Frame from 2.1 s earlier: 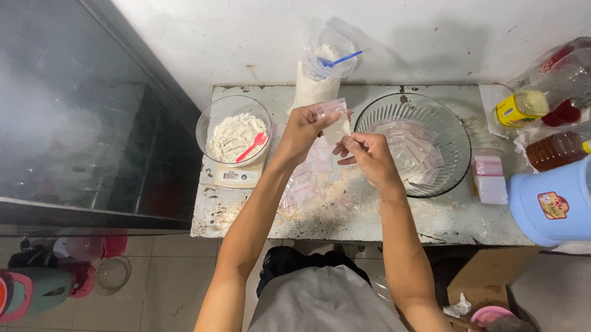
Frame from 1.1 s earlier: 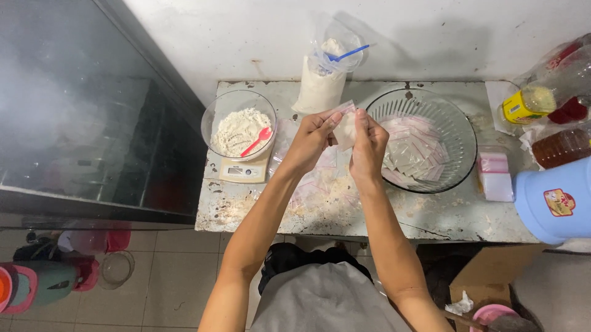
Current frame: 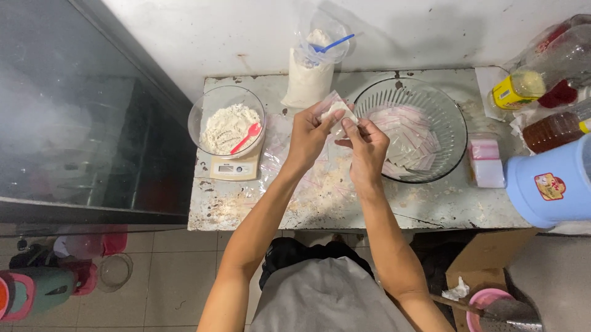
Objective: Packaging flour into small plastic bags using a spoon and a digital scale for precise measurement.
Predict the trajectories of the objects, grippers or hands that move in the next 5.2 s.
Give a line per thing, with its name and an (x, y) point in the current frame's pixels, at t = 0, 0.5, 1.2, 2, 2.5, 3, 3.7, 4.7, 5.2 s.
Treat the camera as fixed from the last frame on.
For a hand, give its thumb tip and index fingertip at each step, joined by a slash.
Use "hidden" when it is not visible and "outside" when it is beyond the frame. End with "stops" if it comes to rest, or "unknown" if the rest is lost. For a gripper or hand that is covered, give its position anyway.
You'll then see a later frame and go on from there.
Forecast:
small zip bag of flour: (336, 113) (344, 116) (364, 124) hidden hidden hidden hidden hidden hidden
small clear zip bag: hidden hidden hidden hidden hidden (275, 166) (282, 159) (308, 155) (285, 152)
left hand: (344, 110)/(344, 96) (337, 115)/(341, 111) (364, 117)/(364, 112) (381, 134)/(383, 128) (323, 125)/(325, 121) (271, 175)/(273, 166) (272, 163)/(270, 151) (304, 145)/(302, 144) (280, 144)/(283, 139)
right hand: (344, 120)/(344, 123) (348, 121)/(351, 124) (384, 124)/(380, 127) (484, 140)/(477, 143) (403, 138)/(401, 135) (292, 171)/(282, 158) (298, 150)/(296, 146) (307, 148)/(306, 144) (287, 148)/(288, 144)

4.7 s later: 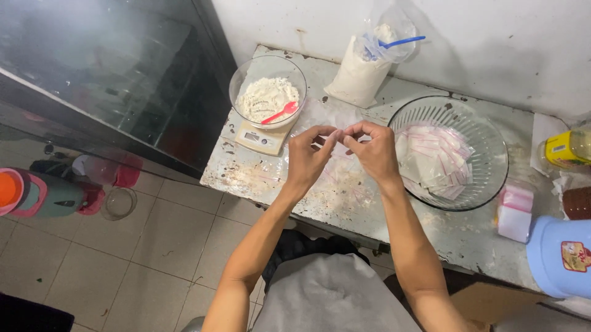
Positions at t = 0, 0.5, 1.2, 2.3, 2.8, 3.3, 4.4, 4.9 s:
small clear zip bag: (340, 144) (318, 135) (312, 131) (322, 133) (310, 125) (288, 119) (230, 87) (223, 86)
red plastic spoon: (281, 113) (281, 113) (281, 113) (281, 113) (281, 113) (281, 113) (281, 113) (269, 119)
left hand: (340, 132)/(338, 131) (316, 124)/(320, 121) (309, 120)/(314, 115) (314, 125)/(314, 125) (318, 129)/(311, 98) (295, 126)/(291, 104) (245, 92)/(233, 69) (238, 91)/(224, 65)
right hand: (341, 136)/(341, 132) (321, 131)/(323, 128) (313, 125)/(315, 124) (327, 121)/(329, 122) (317, 119)/(318, 116) (295, 122)/(289, 115) (272, 100)/(266, 97) (270, 118)/(273, 113)

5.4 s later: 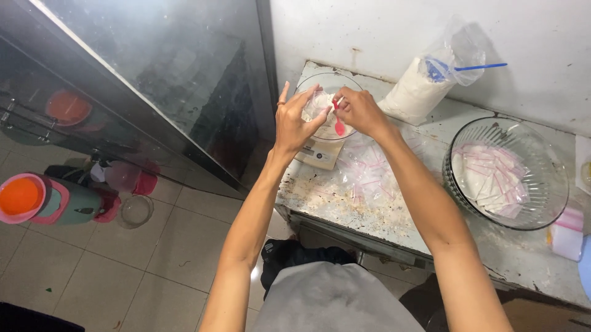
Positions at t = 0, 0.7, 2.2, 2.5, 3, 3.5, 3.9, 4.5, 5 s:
small clear zip bag: (317, 102) (303, 101) (321, 99) (310, 97) (302, 95) (312, 94) (332, 97) (321, 93) (324, 93)
red plastic spoon: (338, 118) (326, 110) (345, 82) (350, 98) (323, 109) (349, 89) (363, 80) (365, 82) (348, 120)
left hand: (329, 109)/(319, 84) (318, 106)/(305, 84) (336, 102)/(325, 83) (325, 99)/(314, 81) (317, 98)/(305, 81) (326, 99)/(316, 78) (345, 101)/(335, 80) (332, 97)/(327, 80) (339, 100)/(331, 79)
right hand: (337, 115)/(336, 103) (333, 104)/(335, 100) (361, 75)/(359, 74) (363, 92)/(360, 91) (328, 104)/(326, 104) (370, 87)/(369, 85) (381, 73)/(381, 73) (388, 73)/(384, 79) (363, 112)/(365, 109)

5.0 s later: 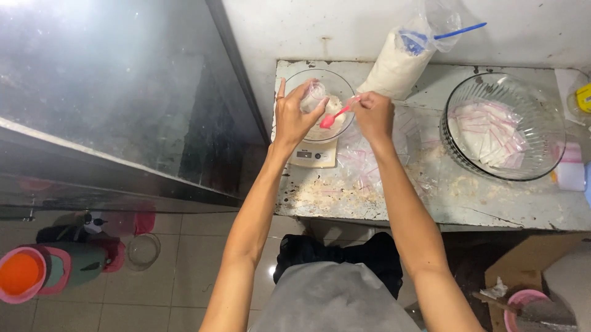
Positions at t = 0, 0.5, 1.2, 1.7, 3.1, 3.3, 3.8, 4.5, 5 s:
small clear zip bag: (313, 97) (321, 100) (386, 109) (461, 115) (438, 103) (444, 105) (450, 106) (461, 111) (464, 113)
left hand: (330, 101)/(316, 81) (337, 105)/(323, 83) (390, 98)/(390, 92) (466, 103)/(465, 100) (440, 98)/(440, 96) (443, 101)/(442, 97) (456, 118)/(450, 106) (472, 129)/(466, 122) (452, 125)/(449, 120)
right hand: (354, 103)/(354, 99) (341, 101)/(348, 94) (406, 99)/(401, 95) (476, 106)/(471, 107) (462, 113)/(450, 113) (452, 123)/(446, 123) (474, 122)/(468, 124) (487, 130)/(477, 128) (489, 133)/(480, 139)

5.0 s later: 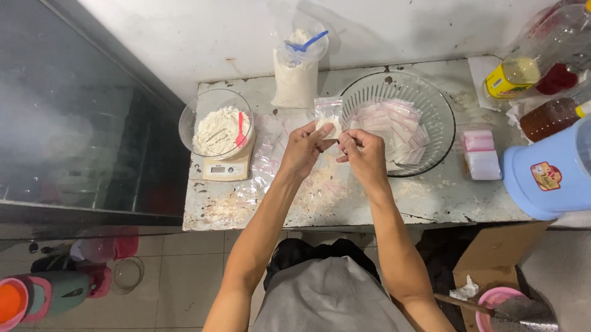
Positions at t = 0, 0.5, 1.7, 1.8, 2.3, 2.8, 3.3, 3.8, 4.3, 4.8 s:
small clear zip bag: (329, 118) (321, 114) (338, 105) (350, 108) (408, 128) (442, 136) (413, 135) (380, 130) (384, 133) (391, 126)
left hand: (328, 130)/(330, 124) (332, 132)/(329, 117) (339, 122)/(339, 111) (353, 129)/(351, 115) (405, 138)/(405, 131) (448, 158)/(448, 144) (426, 151)/(424, 141) (376, 130)/(381, 131) (385, 134)/(396, 129) (397, 139)/(396, 131)
right hand: (342, 135)/(339, 142) (342, 131)/(335, 135) (336, 127)/(332, 133) (350, 130)/(344, 138) (402, 146)/(396, 151) (435, 158)/(429, 160) (410, 160)/(405, 162) (374, 153)/(368, 158) (379, 143)/(376, 150) (397, 137)/(386, 145)

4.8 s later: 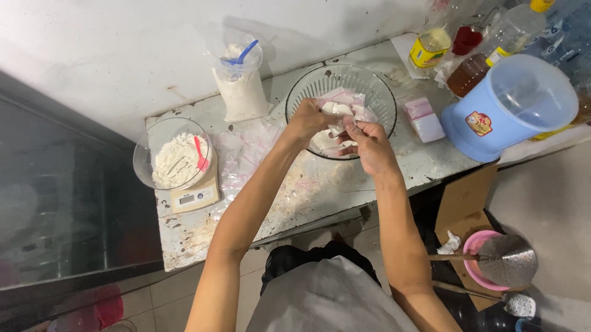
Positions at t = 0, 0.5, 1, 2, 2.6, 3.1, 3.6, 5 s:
small clear zip bag: (338, 113) (343, 109) (340, 112) (341, 101) (346, 104) (346, 100) stops
left hand: (347, 123)/(343, 115) (357, 112)/(351, 107) (355, 101)/(349, 103) (350, 114)/(343, 110) (359, 100)/(353, 102) (348, 89)/(352, 94) (339, 86)/(345, 91) (337, 69)/(356, 79)
right hand: (346, 121)/(338, 131) (350, 118)/(341, 126) (346, 120)/(337, 128) (346, 118)/(335, 125) (348, 120)/(337, 125) (351, 116)/(342, 121) (333, 116)/(335, 121) (351, 112)/(340, 117)

